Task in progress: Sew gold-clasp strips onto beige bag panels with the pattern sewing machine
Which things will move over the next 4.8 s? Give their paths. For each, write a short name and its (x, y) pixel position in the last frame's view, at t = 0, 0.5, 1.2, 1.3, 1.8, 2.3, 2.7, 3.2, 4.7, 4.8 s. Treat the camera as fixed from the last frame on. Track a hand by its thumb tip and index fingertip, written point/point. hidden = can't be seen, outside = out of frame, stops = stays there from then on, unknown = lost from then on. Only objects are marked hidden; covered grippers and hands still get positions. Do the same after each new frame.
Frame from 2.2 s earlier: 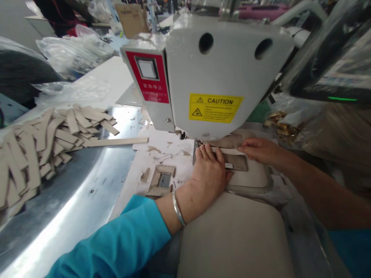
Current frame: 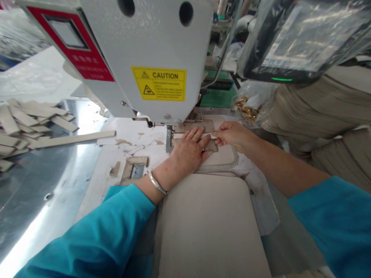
gold metal clasp: (214, 136) (217, 135) (214, 136) (215, 136) (217, 136) (216, 135) (212, 137) (191, 136) (216, 132) (216, 132)
beige strip: (193, 136) (194, 136) (193, 136) (193, 136) (195, 137) (194, 136) (190, 137) (168, 136) (194, 132) (195, 133)
beige bag panel: (210, 151) (210, 151) (210, 151) (210, 151) (210, 151) (210, 151) (210, 151) (168, 146) (197, 141) (198, 140)
left hand: (210, 152)/(209, 136) (210, 152)/(208, 135) (210, 152)/(208, 135) (209, 152)/(209, 136) (190, 152)/(189, 137) (183, 152)/(184, 145) (176, 150)/(177, 146) (152, 153)/(152, 148) (174, 150)/(178, 146) (177, 155)/(180, 151)
right hand: (212, 135)/(217, 133) (211, 135)/(219, 132) (210, 137)/(220, 135) (210, 138)/(219, 136) (214, 136)/(218, 136) (216, 136)/(219, 138) (211, 136)/(215, 138) (191, 137)/(194, 138) (214, 133)/(220, 135) (214, 133)/(219, 134)

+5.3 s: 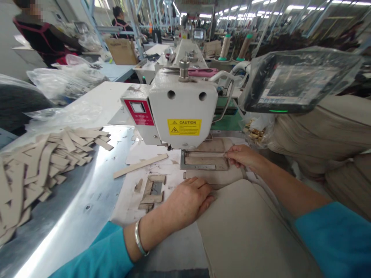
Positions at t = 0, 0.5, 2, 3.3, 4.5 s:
gold metal clasp: (225, 154) (290, 134) (288, 112) (283, 114) (300, 110)
beige strip: (205, 154) (260, 147) (263, 156) (263, 160) (275, 164)
beige bag panel: (210, 163) (274, 147) (306, 161) (316, 167) outside
left hand: (213, 198)/(211, 195) (226, 177)/(219, 163) (266, 193)/(258, 197) (272, 200)/(260, 200) (283, 209)/(269, 206)
right hand: (224, 155)/(229, 157) (284, 136)/(291, 134) (275, 123)/(276, 119) (270, 126)/(273, 123) (287, 124)/(286, 120)

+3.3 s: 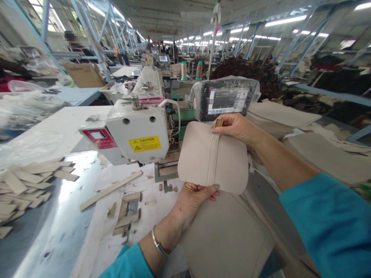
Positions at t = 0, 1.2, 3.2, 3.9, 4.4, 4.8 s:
beige bag panel: (213, 158) (219, 158) (214, 157) (221, 153) (216, 154) (215, 156)
left hand: (221, 187)/(218, 191) (227, 192)/(223, 193) (223, 169)/(219, 165) (227, 175)/(225, 174) (224, 175)/(221, 175) (223, 177)/(221, 177)
right hand: (212, 132)/(215, 129) (218, 130)/(219, 127) (238, 136)/(222, 146) (252, 136)/(226, 137) (227, 148)/(222, 143) (222, 148)/(219, 143)

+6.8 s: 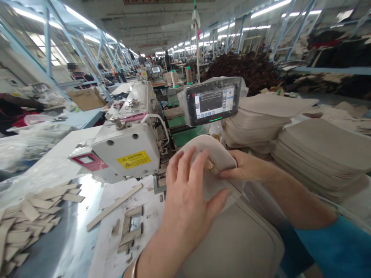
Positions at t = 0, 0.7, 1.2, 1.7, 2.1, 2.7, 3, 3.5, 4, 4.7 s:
gold metal clasp: (209, 164) (189, 173) (180, 179) stops
beige strip: (225, 181) (227, 188) (209, 173) (202, 171) (202, 171) (205, 170) stops
beige bag panel: (210, 166) (225, 197) (207, 177) (202, 174) (202, 173) (205, 174) stops
left hand: (225, 191)/(210, 161) (183, 162)/(198, 169) (197, 178)/(189, 170) (192, 175)/(186, 170) stops
right hand: (220, 178)/(211, 167) (223, 172)/(218, 168) (216, 151)/(209, 146) (208, 169)/(208, 161) (211, 167)/(210, 160) (217, 165)/(213, 159) (220, 162)/(218, 159) (221, 160)/(221, 158) (221, 158)/(219, 157) (218, 163)/(215, 164)

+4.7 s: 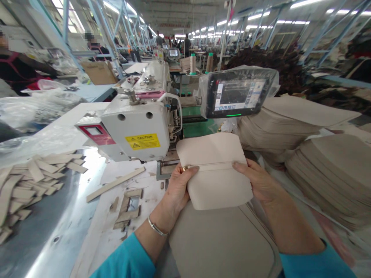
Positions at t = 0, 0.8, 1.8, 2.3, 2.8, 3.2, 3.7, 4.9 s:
gold metal clasp: (185, 168) (185, 166) (188, 167) (210, 199) (210, 197) (208, 196) (209, 197) (210, 150)
beige strip: (215, 166) (214, 166) (221, 173) (234, 234) (232, 232) (234, 236) (241, 242) (212, 186)
beige bag panel: (215, 170) (216, 169) (220, 183) (227, 231) (225, 230) (227, 236) (232, 245) (212, 180)
left hand: (200, 168)/(194, 164) (196, 169)/(191, 162) (196, 174)/(194, 165) (216, 215)/(216, 200) (215, 214)/(214, 201) (217, 213)/(214, 199) (220, 214)/(213, 200) (195, 178)/(194, 169)
right hand: (231, 161)/(226, 162) (230, 164)/(227, 163) (241, 155)/(233, 160) (193, 131)/(191, 140) (174, 127)/(180, 137) (173, 127)/(181, 137) (172, 125)/(180, 138) (227, 165)/(223, 163)

